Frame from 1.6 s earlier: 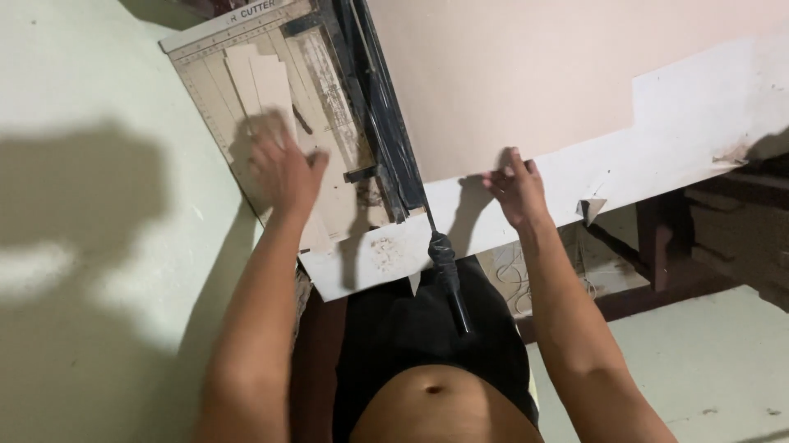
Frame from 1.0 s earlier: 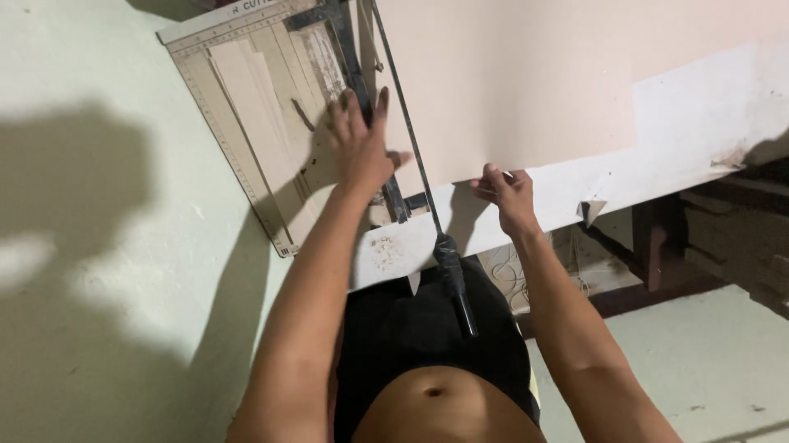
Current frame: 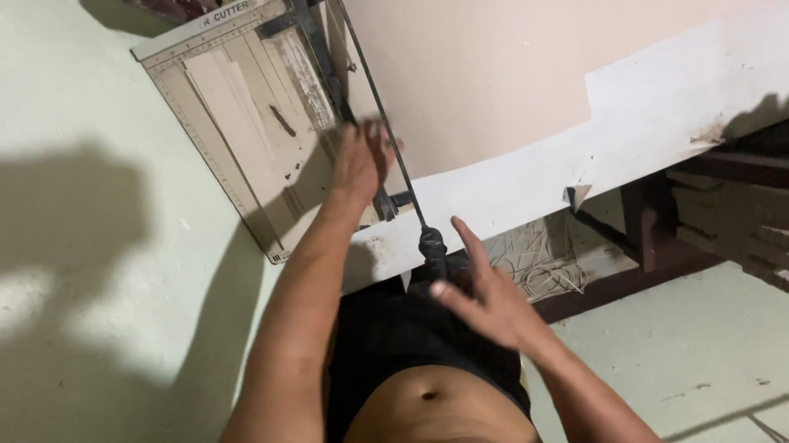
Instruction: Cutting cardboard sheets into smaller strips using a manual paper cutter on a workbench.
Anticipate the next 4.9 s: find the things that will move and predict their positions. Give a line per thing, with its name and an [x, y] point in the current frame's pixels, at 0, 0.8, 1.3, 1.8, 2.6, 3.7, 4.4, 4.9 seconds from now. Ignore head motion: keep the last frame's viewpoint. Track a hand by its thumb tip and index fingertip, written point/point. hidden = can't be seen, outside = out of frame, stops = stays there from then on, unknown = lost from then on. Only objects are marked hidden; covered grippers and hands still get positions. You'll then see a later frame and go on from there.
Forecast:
paper cutter blade arm with black handle: [432, 244] [432, 244] [432, 244] [432, 244] [432, 244] [432, 244] [422, 218] [435, 243]
beige cardboard sheet: [475, 74] [469, 89] [462, 83] [456, 81] [464, 75] [449, 82] [455, 77] [455, 77]
beige cardboard strip: [362, 92] [268, 133] [251, 135] [251, 135] [251, 135] hidden hidden hidden
beige cardboard strip: hidden hidden hidden hidden [356, 113] [238, 142] stops
beige cardboard strip: hidden hidden hidden hidden hidden hidden [372, 100] [359, 111]
left hand: [390, 167]/[383, 139] [301, 160]/[233, 129] [283, 137]/[248, 103] [381, 168]/[354, 101] [386, 198]/[382, 203] [374, 134]/[327, 81] [378, 160]/[352, 94] [389, 194]/[387, 207]
right hand: [436, 284]/[454, 225] [468, 171]/[465, 186] [461, 153]/[454, 173] [432, 217]/[443, 185] [462, 206]/[464, 195] [460, 160]/[453, 170] [423, 242]/[427, 206] [470, 192]/[470, 187]

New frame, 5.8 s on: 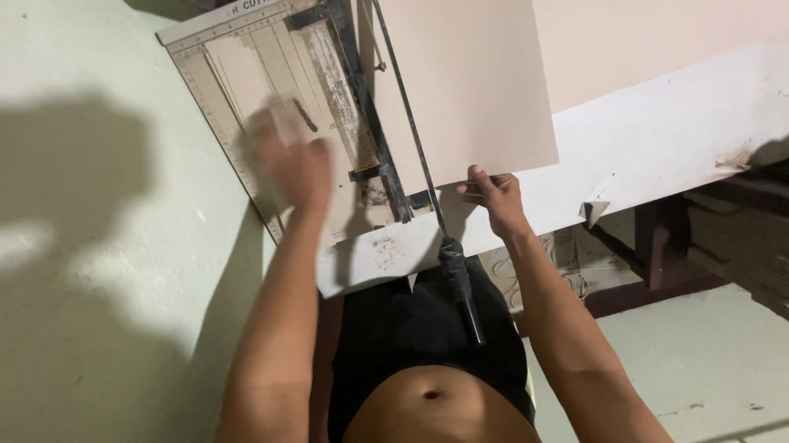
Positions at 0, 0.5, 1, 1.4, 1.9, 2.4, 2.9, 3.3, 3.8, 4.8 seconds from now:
paper cutter blade arm with black handle: [451, 255] [451, 255] [451, 255] [451, 255] [451, 255] [451, 255] [451, 255] [439, 235] [450, 255] [450, 255]
beige cardboard sheet: [466, 89] [461, 92] [471, 85] [471, 85] [471, 85] [446, 106] [451, 102] [459, 89] [459, 89] [441, 101]
beige cardboard strip: hidden hidden [402, 124] [344, 125] [262, 125] [254, 120] [259, 131] [259, 131] [259, 131] hidden
beige cardboard strip: hidden hidden hidden hidden hidden hidden hidden [393, 117] [383, 105] [267, 129]
left hand: [322, 137]/[277, 100] [393, 157]/[374, 84] [401, 148]/[378, 86] [398, 210]/[402, 206] [291, 199]/[297, 178] [295, 169]/[247, 138] [401, 164]/[376, 89] [400, 164]/[379, 90] [405, 183]/[405, 185] [405, 169]/[381, 95]
right hand: [471, 167]/[466, 180] [451, 236]/[464, 199] [443, 287]/[466, 231] [440, 198]/[431, 174] [462, 183]/[466, 179] [469, 189]/[464, 204] [459, 174]/[460, 201] [432, 261]/[444, 221] [477, 224]/[488, 205] [493, 159]/[497, 134]

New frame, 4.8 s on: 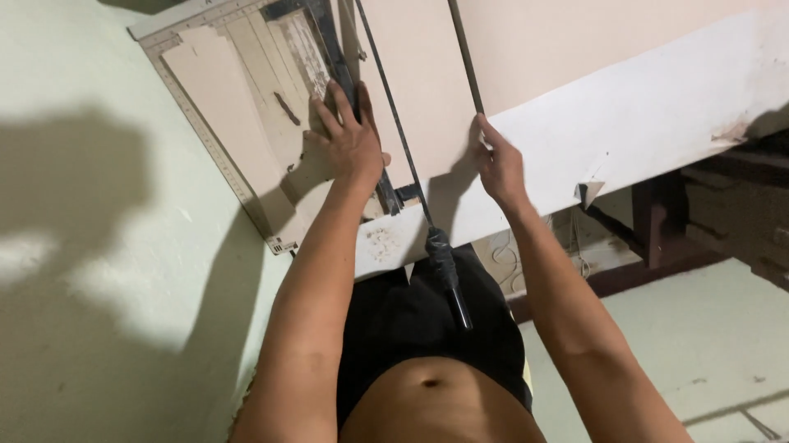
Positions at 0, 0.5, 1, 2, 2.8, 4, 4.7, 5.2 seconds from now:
paper cutter blade arm with black handle: [438, 244] [426, 216] [437, 243] [437, 243] [437, 243] [424, 219] [436, 244] [436, 244]
beige cardboard sheet: [419, 86] [418, 69] [418, 69] [417, 72] [401, 89] [408, 77] [408, 67] [405, 62]
beige cardboard strip: hidden [376, 98] [364, 102] [239, 128] [239, 128] [239, 128] [239, 128] hidden
beige cardboard strip: hidden hidden hidden hidden hidden [366, 102] [331, 122] [229, 109]
left hand: [389, 158]/[359, 83] [381, 158]/[357, 88] [391, 190]/[391, 190] [338, 188]/[340, 169] [374, 148]/[358, 99] [381, 156]/[357, 80] [365, 212]/[368, 212] [297, 178]/[277, 142]
right hand: [476, 143]/[480, 118] [425, 238]/[432, 202] [448, 175]/[467, 162] [443, 142]/[473, 133] [440, 136]/[446, 121] [417, 236]/[425, 207] [428, 153]/[462, 128] [439, 129]/[454, 103]

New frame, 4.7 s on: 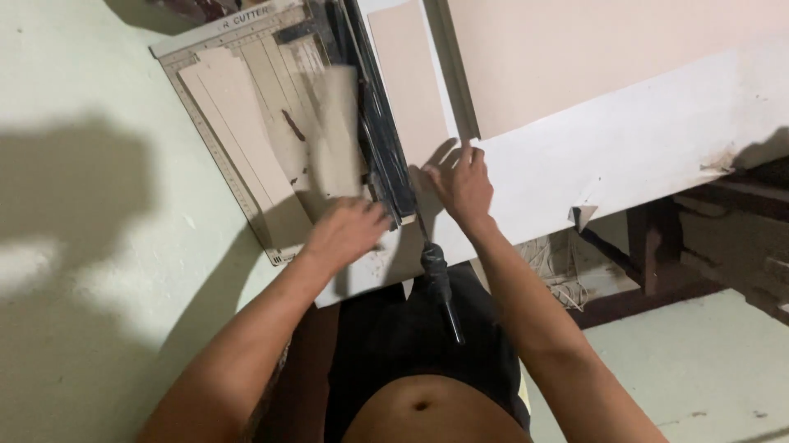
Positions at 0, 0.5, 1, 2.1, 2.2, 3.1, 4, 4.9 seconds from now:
paper cutter blade arm with black handle: [433, 258] [433, 258] [433, 258] [425, 233] [429, 243] [435, 251] stops
beige cardboard sheet: [412, 89] [410, 85] [391, 96] [407, 96] [407, 96] [402, 88] [381, 102] [383, 106]
beige cardboard strip: [338, 135] [245, 119] [239, 121] [239, 121] [239, 121] hidden hidden hidden
beige cardboard strip: hidden hidden hidden [380, 115] [384, 115] [256, 128] [251, 138] [251, 138]
left hand: [366, 224]/[369, 224] [303, 188]/[285, 153] [307, 151]/[273, 102] [382, 166]/[363, 99] [383, 167]/[366, 102] [300, 191]/[306, 180] [389, 169]/[366, 103] [415, 154]/[375, 108]
right hand: [428, 169]/[462, 148] [440, 148]/[455, 123] [425, 163]/[424, 141] [423, 260]/[432, 218] [420, 272]/[436, 225] [417, 157]/[440, 141] [413, 157]/[401, 147] [417, 280]/[446, 233]

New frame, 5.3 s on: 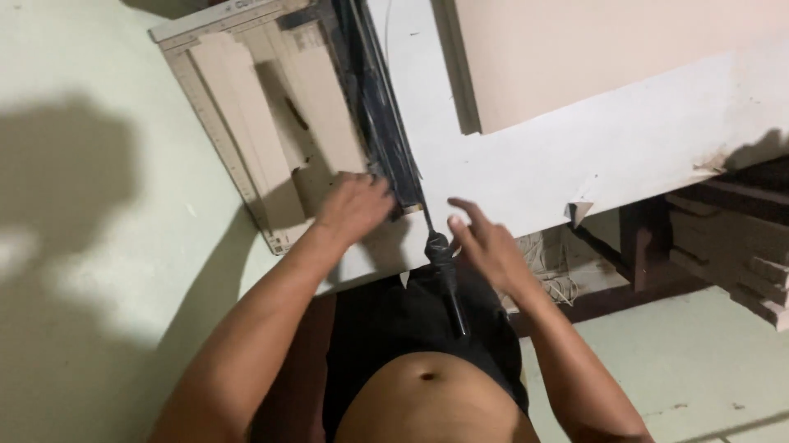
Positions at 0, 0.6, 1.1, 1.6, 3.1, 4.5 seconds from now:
beige cardboard sheet: [330, 123] [246, 105] [249, 112] [248, 122] stops
large beige cardboard sheet: [592, 49] [592, 49] [592, 49] [592, 49] [651, 15] [560, 61]
thin cardboard sliver: [393, 86] [390, 70] [395, 66] [401, 81] [401, 81] hidden
left hand: [380, 206]/[378, 205] [296, 139]/[227, 124] [274, 136]/[219, 113] [331, 127]/[292, 83] [561, 96]/[511, 62] [373, 161]/[363, 123]
right hand: [451, 220]/[447, 208] [391, 171]/[405, 162] [407, 170]/[412, 151] [531, 88]/[541, 109] [553, 90]/[565, 111] [450, 169]/[446, 183]

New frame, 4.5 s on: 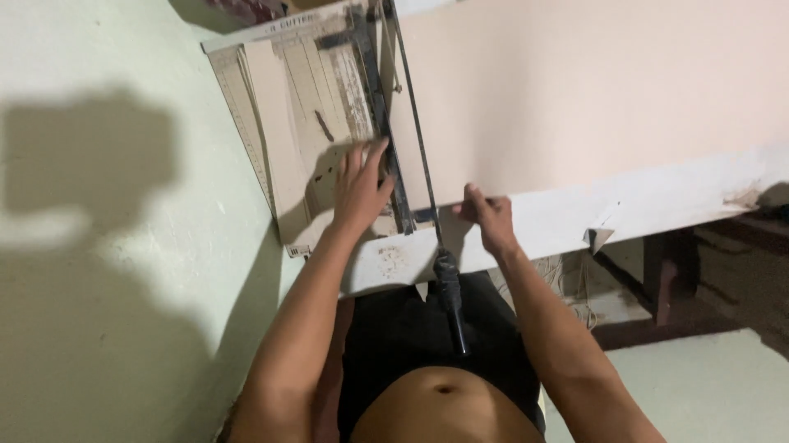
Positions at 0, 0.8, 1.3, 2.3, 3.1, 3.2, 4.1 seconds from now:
large beige cardboard sheet: [579, 92] [556, 116] [565, 108] [586, 105] [569, 107] [562, 107] [580, 82]
long beige cardboard strip: hidden hidden hidden [387, 128] [270, 127] stops
left hand: [393, 176]/[386, 140] [412, 178]/[388, 103] [403, 179]/[393, 101] [405, 205]/[400, 211] [413, 175]/[396, 110] [407, 176]/[393, 110] [424, 166]/[418, 143]
right hand: [467, 189]/[462, 202] [462, 188]/[453, 200] [460, 215]/[467, 216] [497, 204]/[504, 207] [491, 182]/[487, 189] [483, 185]/[480, 201] [454, 274]/[469, 239]

